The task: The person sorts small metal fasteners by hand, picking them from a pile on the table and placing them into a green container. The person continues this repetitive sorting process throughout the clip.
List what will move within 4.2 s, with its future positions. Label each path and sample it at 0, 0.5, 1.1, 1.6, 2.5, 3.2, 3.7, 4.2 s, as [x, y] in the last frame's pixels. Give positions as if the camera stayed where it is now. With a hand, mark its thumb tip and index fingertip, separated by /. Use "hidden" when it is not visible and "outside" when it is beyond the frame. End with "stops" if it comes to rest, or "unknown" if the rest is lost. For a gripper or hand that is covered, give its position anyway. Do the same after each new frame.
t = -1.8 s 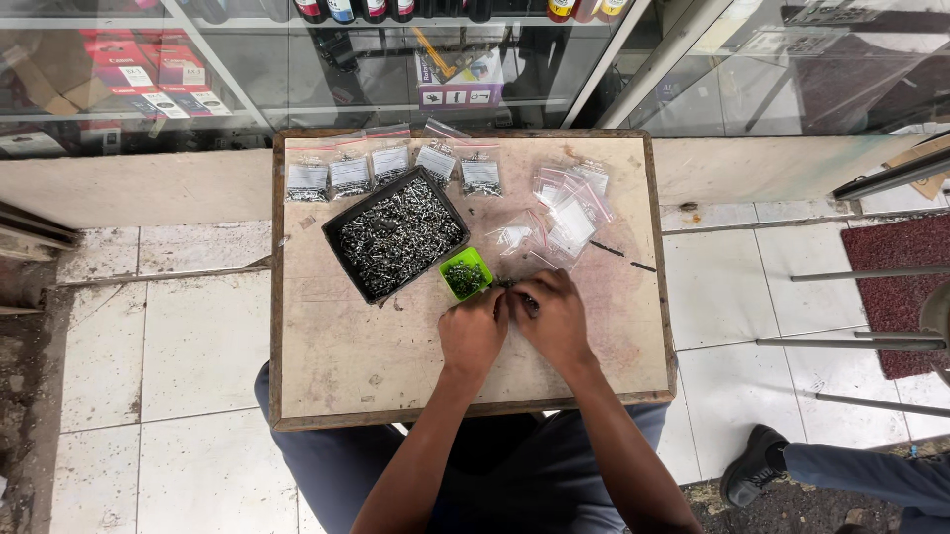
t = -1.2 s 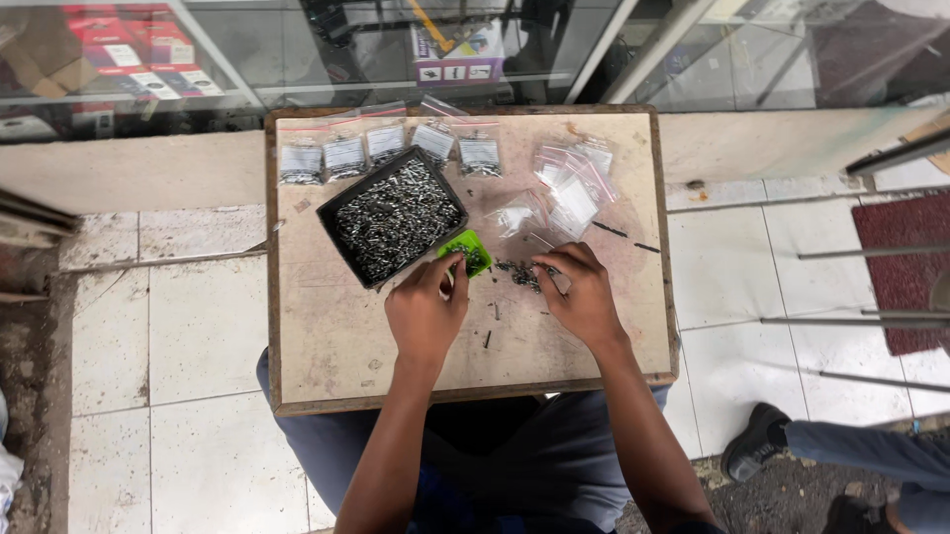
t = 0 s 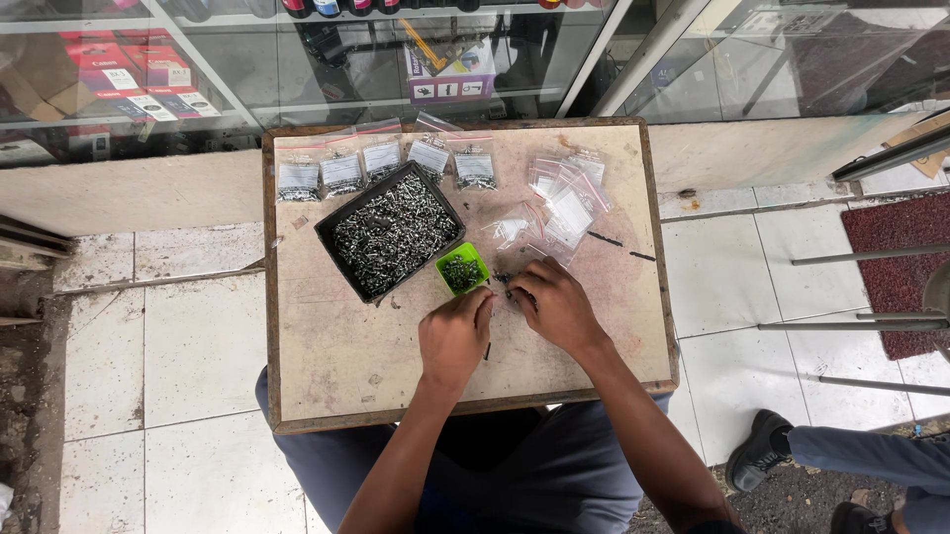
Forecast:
left hand: [492, 298]/[489, 294] [491, 300]/[489, 292] [491, 300]/[491, 289] [499, 298]/[498, 285] [509, 294]/[506, 284] [504, 294]/[505, 287] [514, 297]/[513, 291] [436, 303]/[427, 294]
right hand: [517, 292]/[511, 289] [493, 267]/[479, 256] [509, 278]/[503, 273] [516, 278]/[514, 272] [543, 286]/[541, 282] [551, 290]/[548, 288] [551, 294]/[550, 293] [504, 290]/[502, 290]

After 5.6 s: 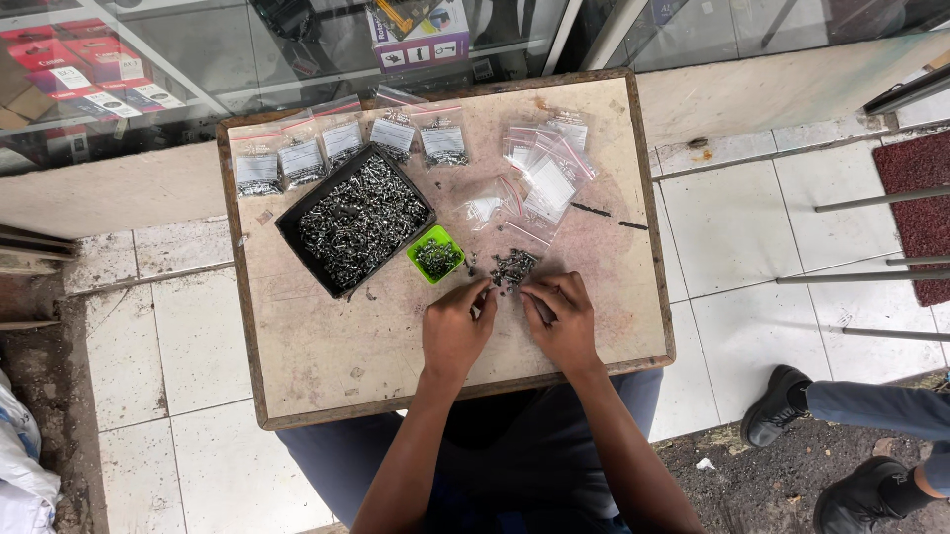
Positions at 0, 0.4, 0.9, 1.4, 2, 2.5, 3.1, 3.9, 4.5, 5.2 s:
left hand: [489, 292]/[490, 281] [498, 302]/[500, 293] [442, 292]/[444, 281] [464, 316]/[464, 306] [476, 310]/[474, 303] [419, 264]/[420, 265] [465, 261]/[465, 260] [420, 262]/[421, 258] [465, 276]/[470, 264] [460, 269]/[470, 262]
right hand: [524, 291]/[520, 287] [511, 293]/[509, 291] [512, 295]/[508, 293] [476, 272]/[467, 262] [494, 282]/[485, 281] [451, 265]/[445, 255] [495, 256]/[490, 251] [471, 254]/[464, 253] [502, 263]/[493, 254] [490, 265]/[485, 261]

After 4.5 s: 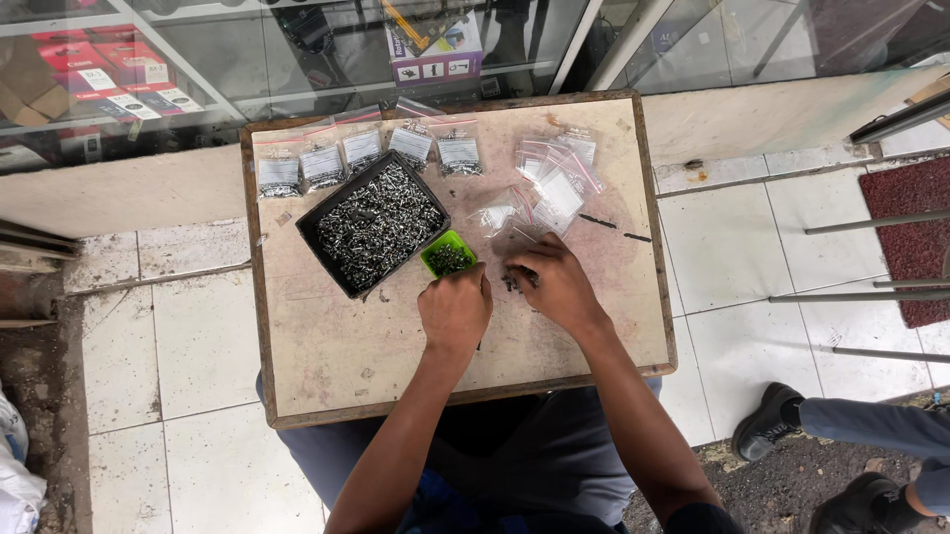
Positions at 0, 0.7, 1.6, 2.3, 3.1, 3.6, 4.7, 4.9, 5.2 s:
left hand: [478, 282]/[483, 272] [474, 276]/[483, 269] [485, 322]/[483, 314] [500, 314]/[502, 310] [504, 288]/[502, 289] [504, 283]/[506, 278] [453, 281]/[453, 270] [501, 299]/[502, 292] [513, 284]/[515, 272]
right hand: [514, 271]/[506, 262] [503, 273]/[499, 268] [548, 269]/[539, 260] [511, 285]/[503, 279] [551, 282]/[547, 279] [544, 286]/[540, 282] [527, 270]/[520, 262] stops

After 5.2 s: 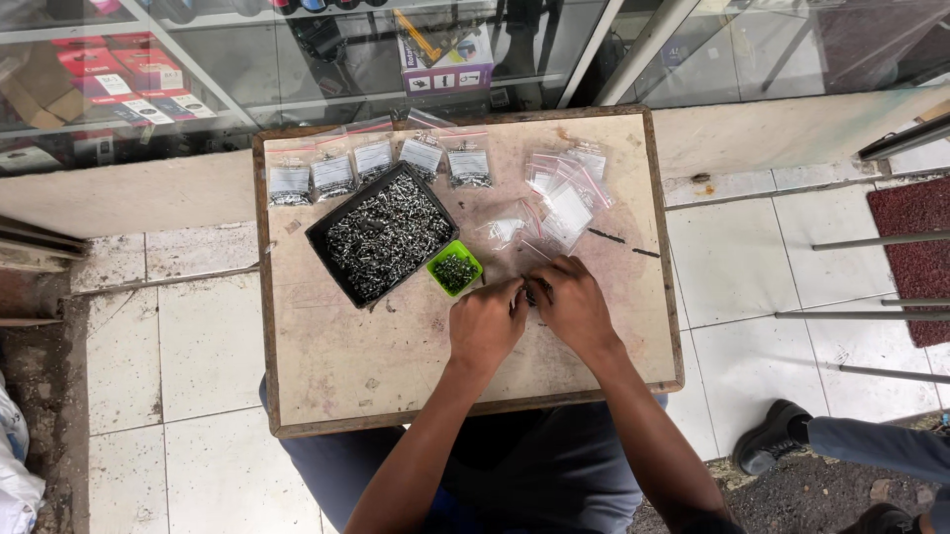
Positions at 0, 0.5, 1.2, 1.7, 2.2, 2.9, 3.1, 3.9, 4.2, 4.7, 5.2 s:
left hand: [521, 296]/[522, 283] [519, 290]/[522, 282] [512, 286]/[522, 278] [523, 283]/[523, 286] [520, 284]/[525, 275] [435, 295]/[431, 293] [436, 285]/[436, 281] [508, 317]/[513, 308] [516, 313]/[524, 303] [517, 323]/[524, 313] [519, 323]/[520, 308]
right hand: [534, 281]/[528, 275] [544, 282]/[535, 275] [545, 283]/[536, 280] [544, 285]/[536, 279] [545, 288]/[540, 282] [538, 280]/[533, 276] [536, 279]/[532, 277] [561, 301]/[558, 293] [543, 304]/[537, 299] stops

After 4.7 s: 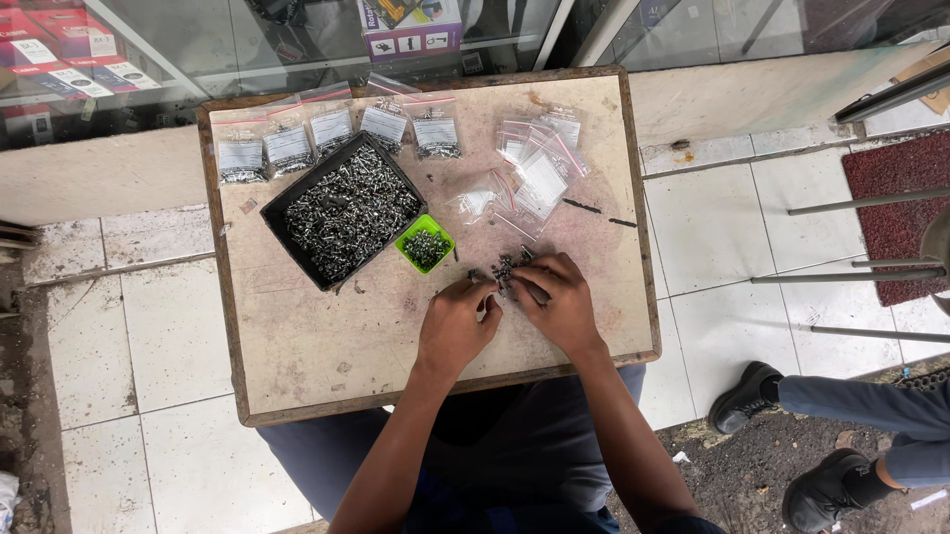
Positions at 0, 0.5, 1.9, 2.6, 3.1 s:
right hand: [514, 279]/[510, 270] [518, 282]/[511, 276] [513, 288]/[512, 286] [524, 284]/[519, 280] [526, 259]/[520, 252]

